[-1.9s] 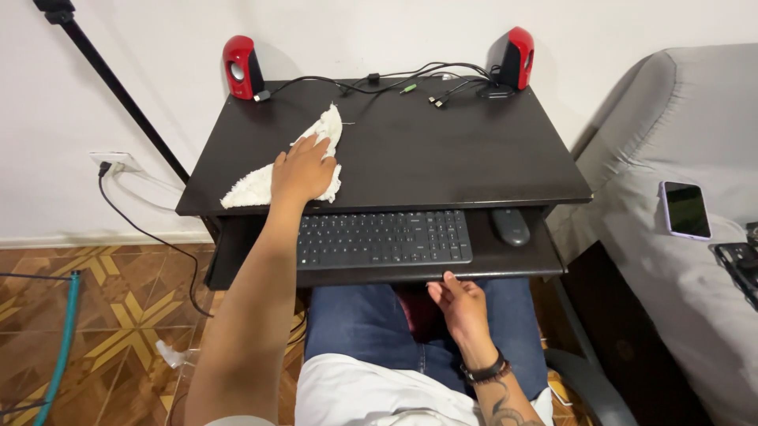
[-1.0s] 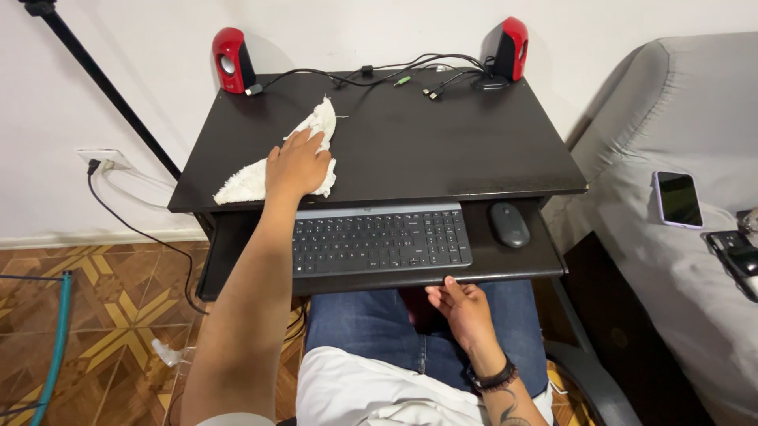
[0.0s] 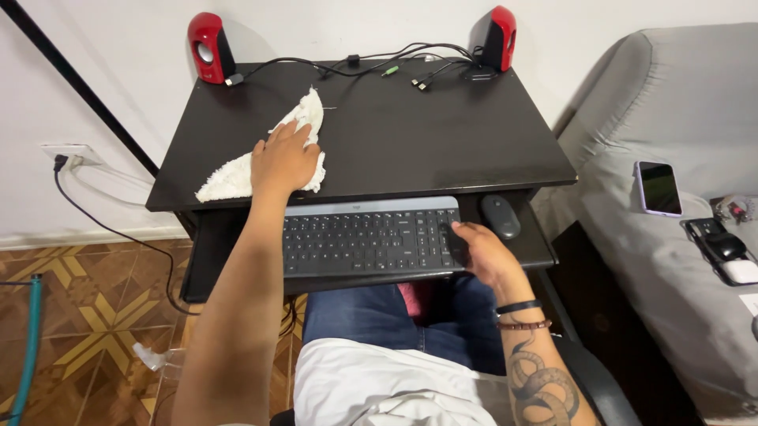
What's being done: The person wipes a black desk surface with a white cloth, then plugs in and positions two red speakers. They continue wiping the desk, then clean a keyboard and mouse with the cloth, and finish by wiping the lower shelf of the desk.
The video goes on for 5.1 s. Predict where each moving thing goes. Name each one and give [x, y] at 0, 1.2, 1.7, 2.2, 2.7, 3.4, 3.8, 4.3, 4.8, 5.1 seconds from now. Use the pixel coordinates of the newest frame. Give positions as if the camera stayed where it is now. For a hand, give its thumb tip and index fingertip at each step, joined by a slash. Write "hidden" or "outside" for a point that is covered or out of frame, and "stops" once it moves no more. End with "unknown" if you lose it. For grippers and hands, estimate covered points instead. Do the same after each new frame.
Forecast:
white cloth: [275, 155] [273, 158] [273, 158] [275, 156] [275, 160] [272, 159] [288, 160] [422, 212] [446, 221] [449, 222]
gray wireless keyboard: [365, 238] [468, 178] [439, 151] [420, 141] stops
left hand: [312, 144]/[307, 127] [306, 146]/[305, 127] [312, 144]/[306, 128] [305, 139]/[308, 127] [298, 146]/[296, 125] [304, 160]/[295, 139] [281, 145]/[287, 128] [401, 203]/[410, 150] [440, 209]/[432, 196] [422, 210]/[414, 188]
right hand: [448, 219]/[450, 222] [583, 202]/[581, 213] [543, 138]/[544, 148] [503, 142]/[521, 138] [503, 143]/[520, 136] [507, 147]/[525, 135] [508, 161]/[518, 136] [433, 212]/[443, 165] [447, 215]/[451, 184] [476, 198]/[468, 203]

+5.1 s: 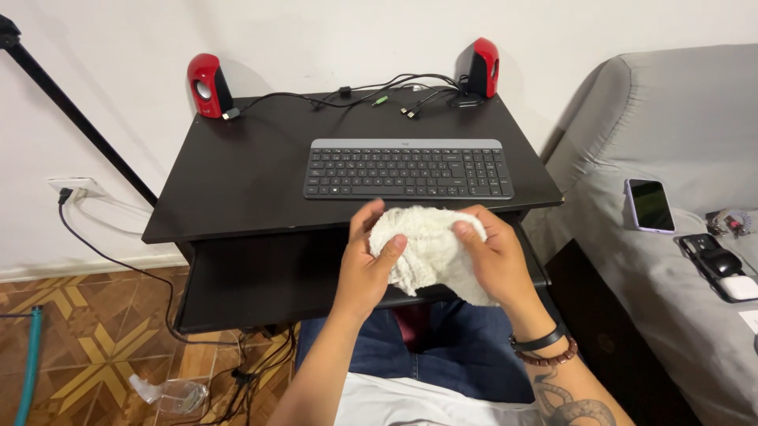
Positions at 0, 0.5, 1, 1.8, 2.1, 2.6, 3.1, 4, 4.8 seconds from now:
white cloth: [431, 248] [425, 267] [424, 273] [423, 270] [425, 269] [397, 223] [306, 130] [352, 133] [442, 125]
left hand: [403, 238]/[397, 216] [392, 236]/[404, 229] [396, 244]/[400, 230] [419, 261]/[420, 247] [422, 262]/[397, 231] [396, 210]/[388, 184] [302, 132]/[319, 124] [339, 134]/[350, 140] [447, 123]/[444, 113]
right hand: [457, 224]/[450, 229] [473, 214]/[462, 240] [471, 218]/[454, 243] [433, 243]/[429, 224] [425, 254]/[431, 242] [460, 214]/[470, 196] [492, 191]/[509, 150] [487, 200]/[520, 138] [515, 202]/[546, 147]

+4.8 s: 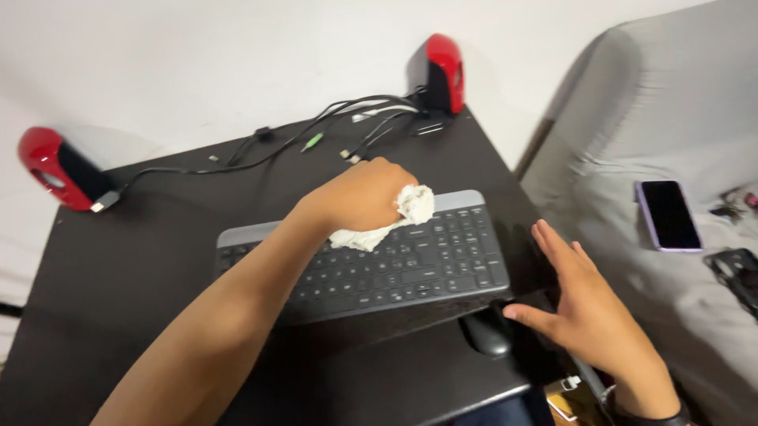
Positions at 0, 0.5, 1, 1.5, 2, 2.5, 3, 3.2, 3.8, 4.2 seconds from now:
white cloth: [385, 217] [603, 216] [466, 199] [459, 240] [477, 305] [457, 218] [472, 302] [453, 234] [411, 239] [426, 313]
left hand: [393, 208]/[385, 201] [601, 210]/[617, 220] [452, 198]/[478, 201] [468, 244]/[494, 226] [481, 303]/[514, 304] [470, 222]/[503, 215] [494, 305]/[520, 308] [475, 234]/[505, 220] [434, 234]/[445, 219] [456, 302]/[466, 283]
right hand: [507, 316]/[541, 225] [585, 306]/[640, 221] [550, 302]/[584, 224] [490, 306]/[520, 229] [501, 312]/[519, 229] [492, 318]/[519, 232] [500, 316]/[522, 231] [498, 319]/[518, 235] [493, 317]/[511, 237] [493, 314]/[513, 236]

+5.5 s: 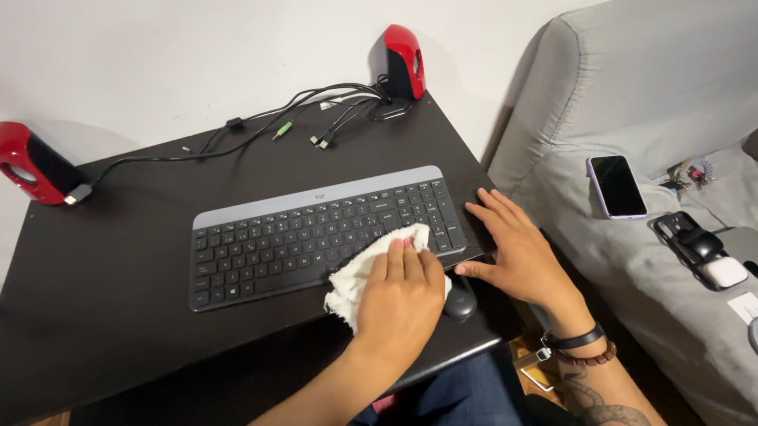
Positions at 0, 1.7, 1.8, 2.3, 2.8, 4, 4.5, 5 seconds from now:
white cloth: [384, 278] [231, 266] [230, 268] [235, 265] [237, 262] [230, 268] [214, 271] [213, 258]
left hand: [421, 272]/[421, 254] [247, 271]/[263, 243] [247, 271]/[263, 246] [262, 281]/[265, 237] [265, 277]/[268, 234] [259, 276]/[260, 240] [244, 281]/[243, 237] [241, 245]/[235, 216]
right hand: [457, 272]/[470, 204] [612, 397]/[608, 411] unknown

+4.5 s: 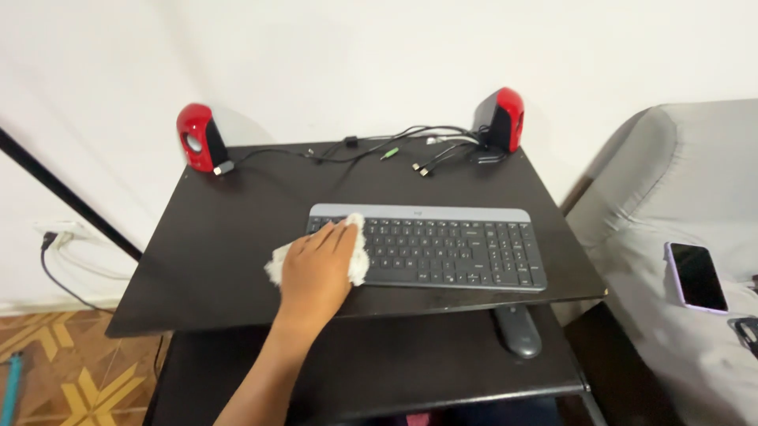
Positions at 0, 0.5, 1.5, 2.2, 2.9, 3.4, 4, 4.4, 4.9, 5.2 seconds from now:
white cloth: [322, 253] [327, 242] [380, 249] [374, 277] [463, 244] [299, 235] [273, 295] [302, 280] [481, 255] [497, 269]
left hand: [342, 268]/[353, 231] [349, 236]/[352, 212] [410, 245]/[418, 241] [398, 269]/[403, 249] [477, 254]/[491, 246] [309, 237]/[329, 216] [289, 309]/[305, 270] [328, 264]/[332, 258] [505, 250]/[504, 241] [528, 274]/[541, 262]

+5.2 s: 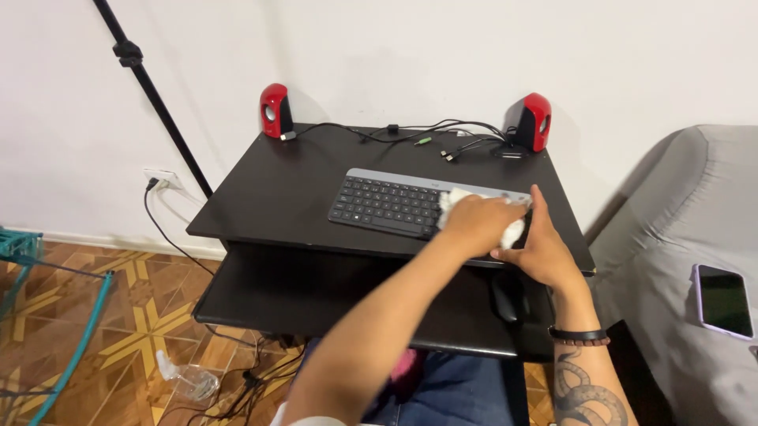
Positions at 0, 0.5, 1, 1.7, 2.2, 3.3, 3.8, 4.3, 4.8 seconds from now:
white cloth: [481, 218] [365, 192] [328, 193] [331, 188] [331, 169] [328, 173] [328, 174] [329, 174] [371, 181]
gray wireless keyboard: [431, 207] [432, 206] [434, 207] [439, 206] [436, 209] [442, 190] [439, 184] [439, 190] [442, 195]
left hand: [504, 223]/[519, 217] [377, 196]/[396, 189] [336, 206]/[359, 185] [342, 193]/[356, 166] [333, 173]/[349, 156] [332, 177]/[347, 156] [330, 180]/[348, 156] [334, 177]/[349, 160] [392, 178]/[402, 164]
right hand: [491, 255]/[537, 185] [491, 253]/[525, 192] [494, 250]/[518, 194] [494, 247]/[514, 194] [493, 247]/[515, 196] [543, 191]/[545, 162] [534, 180]/[524, 153] [543, 182]/[519, 170] [540, 197]/[533, 178]

